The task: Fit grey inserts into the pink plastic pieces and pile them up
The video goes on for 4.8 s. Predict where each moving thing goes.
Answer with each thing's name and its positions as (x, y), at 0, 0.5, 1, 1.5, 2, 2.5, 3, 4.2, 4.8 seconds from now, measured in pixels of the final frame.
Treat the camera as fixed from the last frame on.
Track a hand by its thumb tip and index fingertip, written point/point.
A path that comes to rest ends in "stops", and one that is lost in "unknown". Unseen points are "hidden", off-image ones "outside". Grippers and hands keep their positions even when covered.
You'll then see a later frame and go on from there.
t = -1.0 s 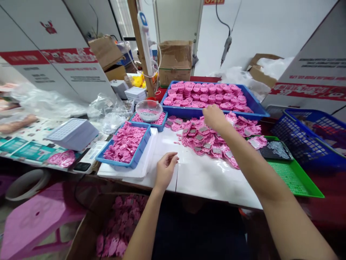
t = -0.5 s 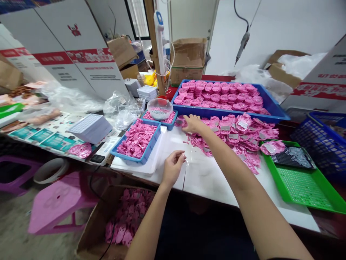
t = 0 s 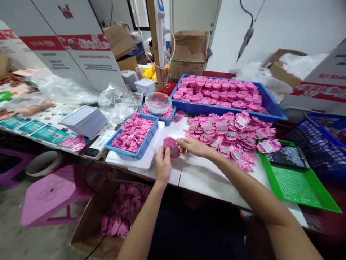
pink plastic shell with grey insert: (171, 147) (173, 153) (177, 158) (178, 158) (180, 159) (178, 158) (176, 155) (174, 158) (177, 158)
left hand: (170, 146)/(172, 146) (173, 149)/(168, 142) (177, 150)/(177, 148) (180, 152)/(180, 150) (180, 151)/(181, 152) (178, 149)/(178, 150) (176, 146)/(177, 148) (170, 148)/(170, 145) (171, 148)/(175, 146)
right hand: (175, 142)/(177, 148) (185, 139)/(182, 139) (180, 141)/(179, 139) (179, 147)/(178, 150) (178, 148)/(181, 152) (148, 132)/(143, 131) (145, 121)/(145, 122) (186, 152)/(182, 152) (178, 152)/(174, 150)

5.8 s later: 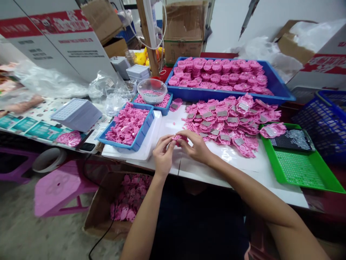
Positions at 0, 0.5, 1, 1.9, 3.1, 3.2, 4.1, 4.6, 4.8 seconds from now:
pink plastic shell with grey insert: (177, 140) (178, 141) (177, 140) (182, 142) (181, 150) stops
right hand: (178, 140)/(176, 137) (178, 140)/(176, 141) (183, 141)/(177, 139) (187, 144)/(181, 141) (194, 128)/(190, 126) (194, 127)/(192, 126) (182, 144)/(177, 140) stops

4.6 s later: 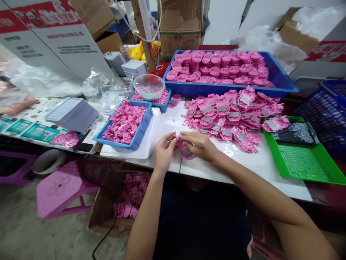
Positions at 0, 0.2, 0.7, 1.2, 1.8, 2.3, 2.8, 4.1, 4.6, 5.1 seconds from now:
pink plastic shell with grey insert: (185, 148) (185, 148) (182, 145) (180, 140) (183, 141) (183, 141) (182, 139) (183, 141) (181, 141) hidden
left hand: (177, 139)/(176, 133) (177, 139)/(176, 134) (177, 141)/(173, 135) (177, 143)/(174, 136) (178, 144)/(176, 138) (179, 144)/(178, 141) (174, 141)/(165, 133) (177, 141)/(176, 138) (173, 138)/(172, 135) (181, 139)/(182, 136)
right hand: (184, 142)/(177, 139) (185, 143)/(177, 140) (180, 138)/(178, 136) (183, 139)/(178, 140) (190, 141)/(181, 139) (194, 141)/(184, 143) (180, 141)/(178, 135) (182, 144)/(179, 139) (186, 139)/(181, 137) (229, 96)/(231, 97)

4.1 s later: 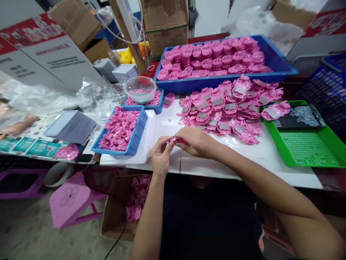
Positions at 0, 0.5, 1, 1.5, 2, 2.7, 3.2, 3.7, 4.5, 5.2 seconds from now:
pink plastic shell with grey insert: hidden hidden hidden (209, 95) (205, 96) (176, 142) (173, 145) (173, 144) (173, 145) (181, 149)
left hand: (173, 141)/(172, 138) (168, 139)/(168, 135) (177, 138)/(178, 135) (177, 138)/(179, 136) (174, 136)/(175, 133) (169, 135)/(171, 136) (170, 135)/(171, 134) (170, 134)/(171, 132) (169, 136)/(168, 133) (180, 141)/(181, 136)
right hand: (178, 144)/(174, 139) (181, 138)/(177, 136) (222, 87)/(225, 88) (206, 96)/(203, 91) (199, 102)/(199, 91) (194, 111)/(185, 109) (199, 103)/(196, 103) (203, 99)/(198, 101) (190, 145)/(185, 146) (185, 143)/(176, 139)

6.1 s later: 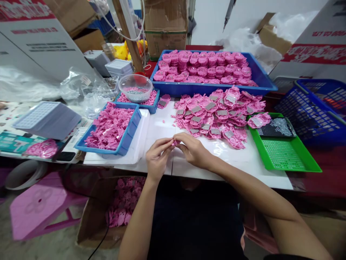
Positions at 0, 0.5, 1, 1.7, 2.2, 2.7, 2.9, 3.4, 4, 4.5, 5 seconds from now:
pink plastic shell with grey insert: (175, 143) (176, 143) (173, 144) (173, 147) (178, 152) stops
left hand: (173, 147)/(174, 141) (171, 146)/(171, 141) (171, 145)/(172, 140) (170, 142)/(168, 139) stops
right hand: (177, 145)/(172, 144) (178, 146)/(173, 142) (180, 146)/(173, 143) (178, 149)/(171, 142) (182, 134)/(180, 133) (188, 131)/(187, 134) (188, 133)/(186, 134) (189, 133)/(188, 136) (188, 133)/(184, 134) (186, 135)/(182, 137) (186, 134)/(183, 138)

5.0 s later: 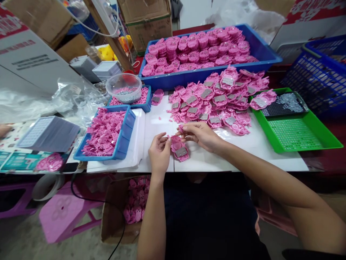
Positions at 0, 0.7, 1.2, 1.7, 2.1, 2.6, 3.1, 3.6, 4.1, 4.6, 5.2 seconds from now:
pink plastic shell with grey insert: (179, 148) (181, 147) (181, 147) (172, 140) (176, 137) (176, 143) (176, 139) (176, 142) (174, 141) (181, 123) hidden
left hand: (171, 137)/(166, 133) (174, 140)/(168, 132) (172, 139)/(169, 133) (169, 143)/(166, 136) (171, 141)/(172, 136) (172, 145)/(175, 140) (171, 143)/(174, 138) (172, 144)/(174, 140) (168, 140)/(168, 138) (168, 134)/(164, 128) (169, 133)/(171, 130)
right hand: (182, 127)/(180, 132) (177, 138)/(170, 135) (178, 138)/(170, 135) (176, 139)/(170, 134) (178, 140)/(174, 138) (182, 142)/(176, 145) (179, 142)/(175, 138) (179, 140)/(175, 142) (181, 140)/(174, 135) (183, 118)/(177, 113) (156, 99)/(157, 87)

